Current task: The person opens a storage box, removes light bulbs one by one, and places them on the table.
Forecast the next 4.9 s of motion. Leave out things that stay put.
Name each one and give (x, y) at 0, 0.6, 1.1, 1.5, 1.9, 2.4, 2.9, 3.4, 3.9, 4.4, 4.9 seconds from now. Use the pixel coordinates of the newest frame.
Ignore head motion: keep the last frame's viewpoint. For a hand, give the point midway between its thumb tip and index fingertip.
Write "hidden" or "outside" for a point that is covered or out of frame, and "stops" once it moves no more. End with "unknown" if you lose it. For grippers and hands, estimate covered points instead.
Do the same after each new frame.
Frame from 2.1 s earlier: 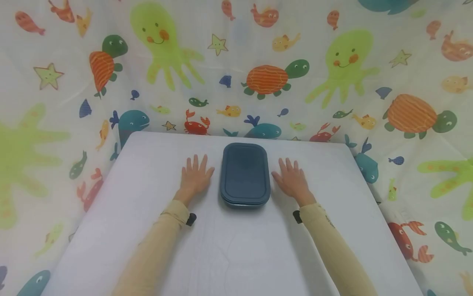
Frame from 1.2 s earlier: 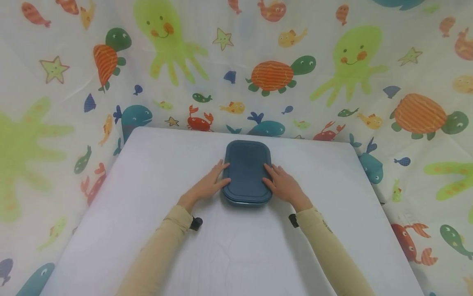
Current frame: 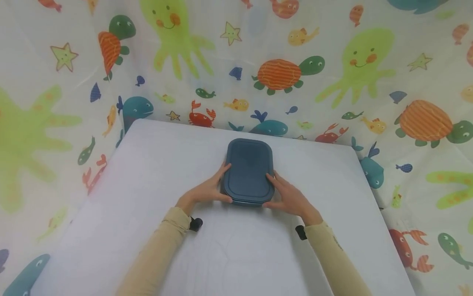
dark blue box lid: (248, 170) (249, 171) (246, 168) (239, 167) (231, 166) (218, 165) (208, 166) (197, 168) (194, 172) (195, 176) (194, 177)
left hand: (228, 181) (229, 182) (225, 181) (216, 180) (208, 181) (195, 183) (184, 183) (173, 185) (170, 191) (170, 197) unknown
right hand: (261, 191) (261, 190) (258, 188) (251, 185) (244, 186) (232, 185) (221, 185) (209, 186) (206, 193) (205, 196) (206, 197)

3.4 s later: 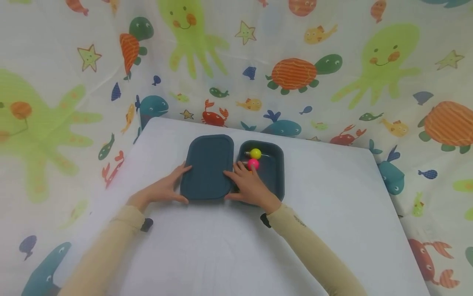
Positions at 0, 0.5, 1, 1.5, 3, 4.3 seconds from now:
left hand: (185, 184) (182, 189) (182, 195) unknown
right hand: (220, 186) (217, 192) (216, 195) (217, 196) (230, 171) (277, 174)

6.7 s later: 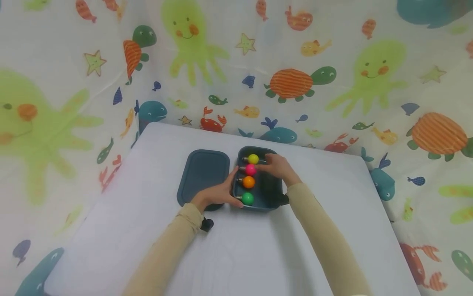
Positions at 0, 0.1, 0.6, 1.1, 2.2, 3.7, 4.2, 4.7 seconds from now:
yellow light bulb: (253, 159) (253, 159) (253, 159) (252, 162) (255, 163) (300, 150) (318, 165) (320, 174)
right hand: (256, 162) (256, 161) (254, 163) (250, 168) (254, 169) (298, 152) (317, 166) (319, 175)

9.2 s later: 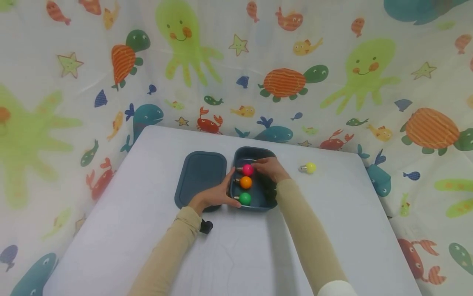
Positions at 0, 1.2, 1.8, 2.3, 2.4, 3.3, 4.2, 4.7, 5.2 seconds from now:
pink light bulb: (248, 169) (248, 170) (248, 169) (248, 168) (249, 167) (251, 161) (267, 156) (275, 153) (287, 155)
right hand: (250, 164) (245, 171) (246, 171) (246, 169) (247, 168) (249, 160) (264, 155) (273, 152) (285, 155)

